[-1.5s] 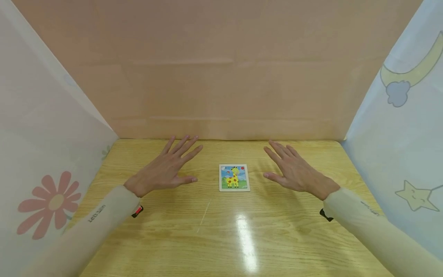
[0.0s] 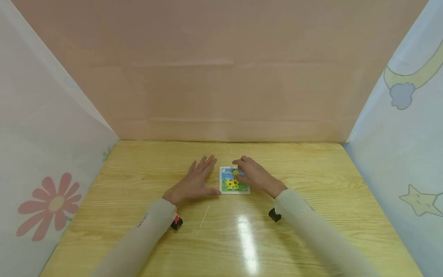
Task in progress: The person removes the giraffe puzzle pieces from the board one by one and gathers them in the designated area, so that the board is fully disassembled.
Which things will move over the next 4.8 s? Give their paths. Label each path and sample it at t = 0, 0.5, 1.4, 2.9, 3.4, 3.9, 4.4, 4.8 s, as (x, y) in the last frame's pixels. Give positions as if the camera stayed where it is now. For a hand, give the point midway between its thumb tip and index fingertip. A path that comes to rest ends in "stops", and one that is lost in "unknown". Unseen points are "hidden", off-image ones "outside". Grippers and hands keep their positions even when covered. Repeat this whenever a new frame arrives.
right hand: (237, 172) (231, 177) (227, 176) (226, 176) (226, 175) (226, 174) (227, 170) (229, 168)

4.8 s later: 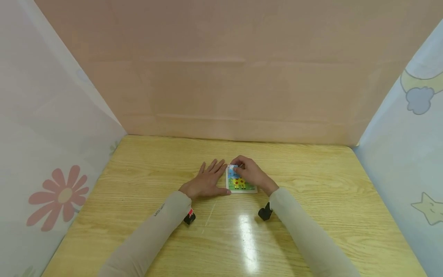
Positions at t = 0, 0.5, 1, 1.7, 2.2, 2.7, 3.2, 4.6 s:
blue puzzle piece with white cloud: (234, 169) (249, 167) (262, 168) (263, 169) hidden hidden hidden hidden
right hand: (236, 167) (251, 165) (266, 166) (266, 167) (250, 172) (244, 174) stops

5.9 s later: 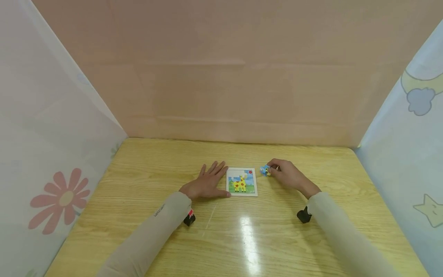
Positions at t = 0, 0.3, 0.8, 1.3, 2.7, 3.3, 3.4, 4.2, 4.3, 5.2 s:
giraffe head puzzle piece: (267, 169) (274, 170) (273, 170) (273, 170) hidden hidden hidden hidden hidden (277, 172)
blue puzzle piece with red dot: (249, 174) (249, 174) (249, 174) (249, 174) (248, 173) (248, 173) (248, 173) (252, 173) (258, 171) (289, 169)
right hand: (271, 170) (279, 171) (279, 170) (279, 171) (254, 177) (253, 176) (253, 176) (258, 172) (262, 171) (293, 168)

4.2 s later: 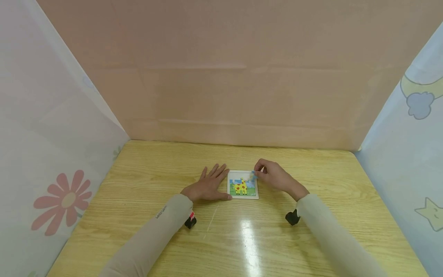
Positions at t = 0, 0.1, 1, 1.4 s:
blue puzzle piece with red dot: (253, 175) (259, 174) (290, 172) (295, 175)
right hand: (259, 175) (263, 173) (294, 170) (300, 173)

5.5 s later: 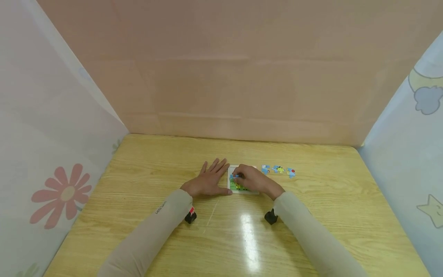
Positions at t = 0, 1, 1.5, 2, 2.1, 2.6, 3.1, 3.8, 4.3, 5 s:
blue and green puzzle piece: (234, 178) (234, 178) (233, 178) (233, 179) (233, 179) (243, 176) (258, 180) (266, 182) (265, 180) (265, 179)
right hand: (236, 180) (237, 179) (237, 178) (237, 178) (237, 178) (248, 175) (265, 180) (274, 183) (271, 180) (272, 179)

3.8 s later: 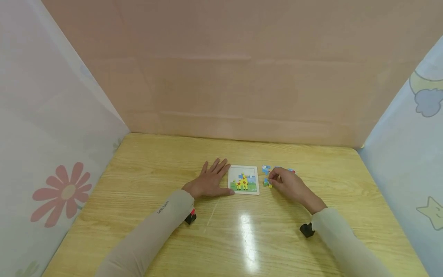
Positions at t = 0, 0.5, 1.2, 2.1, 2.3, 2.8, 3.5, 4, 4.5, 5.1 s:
right hand: (275, 183) (272, 180) (273, 179) (257, 179) (250, 181) (247, 181) stops

